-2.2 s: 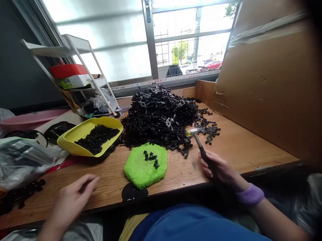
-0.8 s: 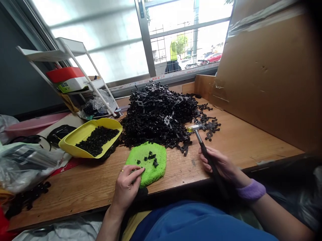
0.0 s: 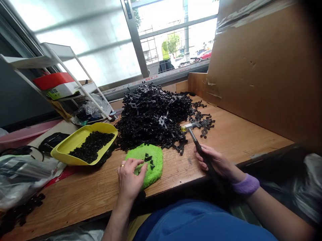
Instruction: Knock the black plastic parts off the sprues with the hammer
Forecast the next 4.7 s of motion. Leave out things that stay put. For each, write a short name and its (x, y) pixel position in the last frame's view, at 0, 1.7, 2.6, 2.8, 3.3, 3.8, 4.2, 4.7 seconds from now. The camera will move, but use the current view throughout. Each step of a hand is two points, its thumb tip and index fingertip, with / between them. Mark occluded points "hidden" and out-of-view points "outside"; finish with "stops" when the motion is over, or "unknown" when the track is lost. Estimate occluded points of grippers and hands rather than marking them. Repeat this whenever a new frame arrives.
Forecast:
small hammer with black handle: (200, 150) (216, 146) (210, 145) (204, 147) (194, 150) (182, 151) (152, 155) (152, 155)
black plastic sprue: hidden hidden (151, 148) (121, 168) (125, 173) stops
left hand: (144, 165)/(144, 164) (151, 148)/(148, 144) (150, 137)/(145, 134) (122, 166)/(118, 164) (124, 168)/(122, 167) (125, 167)/(122, 168) stops
right hand: (199, 148)/(196, 150) (215, 142)/(211, 144) (211, 142)/(205, 144) (204, 147)/(201, 150) (196, 152)/(190, 150) (183, 156)/(185, 161) (156, 160)/(159, 162) (154, 160)/(160, 163)

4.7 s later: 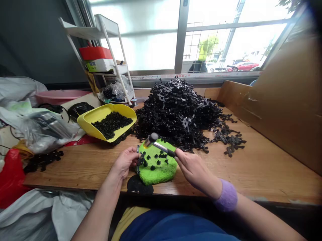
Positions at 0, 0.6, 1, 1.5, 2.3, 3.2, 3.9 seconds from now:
small hammer with black handle: (172, 153) (178, 154) (175, 150) (171, 150) (174, 146) (187, 160) (176, 164)
black plastic sprue: (141, 160) (143, 159) (143, 158) (144, 160) (142, 159) (148, 178) (147, 179)
left hand: (143, 153)/(138, 153) (146, 155)/(145, 152) (146, 155)/(145, 154) (146, 155)/(144, 153) (145, 155)/(143, 154) (151, 174)/(149, 170) (151, 172)/(146, 176)
right hand: (175, 159)/(179, 164) (182, 157)/(183, 163) (179, 154)/(184, 161) (174, 151)/(179, 156) (177, 151)/(181, 157) (193, 164)/(191, 168) (181, 167)/(187, 172)

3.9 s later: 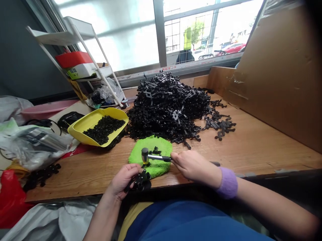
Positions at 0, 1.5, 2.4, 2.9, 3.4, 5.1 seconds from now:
small hammer with black handle: (168, 159) (179, 148) (169, 145) (246, 144) (244, 151) (248, 149)
black plastic sprue: (142, 177) (142, 147) (137, 148) hidden hidden hidden
left hand: (145, 171)/(141, 175) (144, 147)/(140, 145) (139, 148)/(134, 146) unknown
right hand: (173, 161)/(179, 164) (183, 150)/(186, 157) (174, 148)/(180, 154) (245, 145)/(241, 150) (244, 151)/(239, 153) (247, 147)/(241, 149)

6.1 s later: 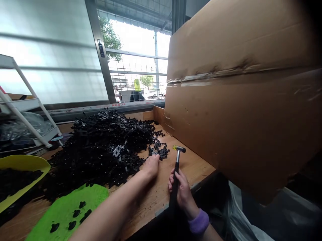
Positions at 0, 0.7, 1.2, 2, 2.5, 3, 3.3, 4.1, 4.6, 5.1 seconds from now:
small hammer with black handle: (177, 171) (168, 175) (131, 189) (94, 211) (85, 208) (103, 200) (97, 206) (85, 208) (90, 212) (101, 200)
black plastic sprue: (159, 154) (129, 181) (123, 210) (85, 223) (73, 233) (41, 232) (43, 232) (43, 231) (42, 230) (39, 229)
left hand: (157, 161)/(161, 162) (128, 181)/(131, 170) (120, 203)/(120, 203) (61, 230)/(63, 226) outside/(74, 236) (35, 235)/(32, 230) (40, 233)/(35, 227) (43, 230)/(34, 227) (42, 230)/(42, 222) (42, 225)/(43, 219)
right hand: (175, 170)/(174, 172) (163, 174)/(164, 173) (123, 207)/(124, 195) (93, 235)/(92, 223) (76, 231)/(76, 221) (99, 212)/(98, 206) (96, 216)/(97, 215) (89, 212)/(94, 217) (94, 213)/(98, 217) (103, 206)/(103, 208)

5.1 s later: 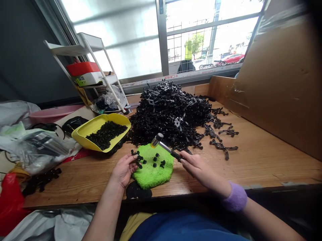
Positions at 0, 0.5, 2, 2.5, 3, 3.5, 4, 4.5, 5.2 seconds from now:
small hammer with black handle: (177, 156) (172, 159) (171, 153) (185, 159) (183, 162) (183, 155) (187, 158) (186, 161) (174, 157)
black plastic sprue: (137, 158) (139, 160) (139, 160) (145, 169) stops
left hand: (139, 157)/(138, 153) (140, 157)/(138, 156) (141, 157)/(137, 156) (150, 164)/(148, 162) (152, 163)/(150, 163) (152, 164)/(148, 165) (150, 165)/(149, 162) (152, 164)/(153, 163) (151, 164)/(152, 165)
right hand: (181, 160)/(178, 162) (177, 163)/(173, 164) (174, 157)/(177, 162) (190, 163)/(191, 169) (188, 165)/(188, 170) (185, 162)/(184, 166) (193, 164)/(193, 169) (191, 165)/(192, 171) (180, 160)/(182, 163)

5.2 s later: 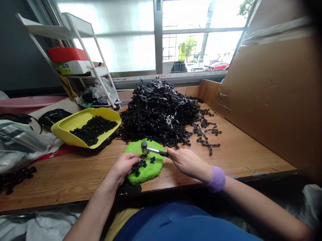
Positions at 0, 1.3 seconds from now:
small hammer with black handle: (165, 154) (180, 153)
black plastic sprue: (138, 165) (143, 148)
left hand: (142, 160)/(143, 161) (143, 145)/(138, 145)
right hand: (171, 156)/(172, 159) (185, 156)/(181, 158)

